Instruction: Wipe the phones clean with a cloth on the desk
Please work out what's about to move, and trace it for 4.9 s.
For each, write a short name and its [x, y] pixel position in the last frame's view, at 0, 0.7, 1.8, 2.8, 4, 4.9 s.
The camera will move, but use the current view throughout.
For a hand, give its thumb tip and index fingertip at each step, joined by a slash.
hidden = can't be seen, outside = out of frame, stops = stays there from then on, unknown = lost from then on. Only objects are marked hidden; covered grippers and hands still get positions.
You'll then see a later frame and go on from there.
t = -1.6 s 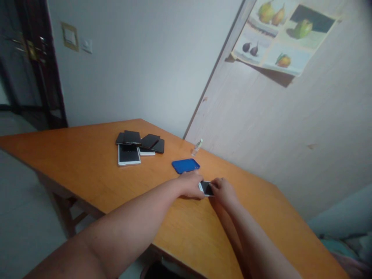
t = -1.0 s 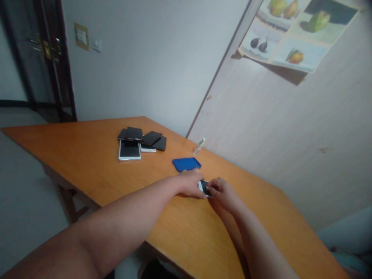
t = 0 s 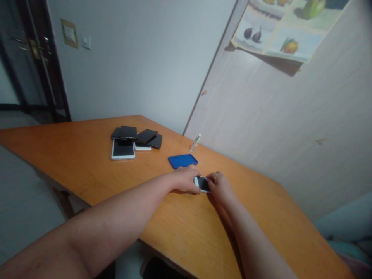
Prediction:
small cleaning cloth: [208, 179] [208, 179] [200, 181] [212, 183] [215, 184] [219, 181]
left hand: [201, 194]/[200, 182] [200, 193]/[201, 176] [198, 191]/[202, 174] [198, 191]/[200, 181] [201, 192]/[201, 179] [199, 188]/[200, 178]
right hand: [211, 180]/[207, 181] [209, 180]/[205, 180] [203, 182]/[198, 183] [213, 185]/[211, 185] [216, 186]/[215, 187] [220, 183]/[216, 183]

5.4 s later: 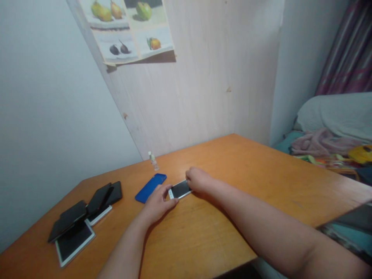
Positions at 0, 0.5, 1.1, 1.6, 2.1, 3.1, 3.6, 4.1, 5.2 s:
right hand: [191, 179]/[189, 179] [189, 179]/[187, 180] [192, 181]/[190, 179] [191, 187]/[189, 183] [190, 187]/[188, 184] [189, 182]/[187, 182] stops

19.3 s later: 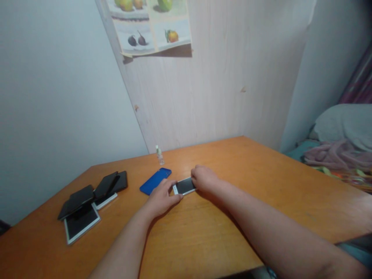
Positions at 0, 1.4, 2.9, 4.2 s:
small cleaning cloth: [193, 177] [202, 176] stops
right hand: [195, 177]/[194, 178] [203, 179]/[204, 179] stops

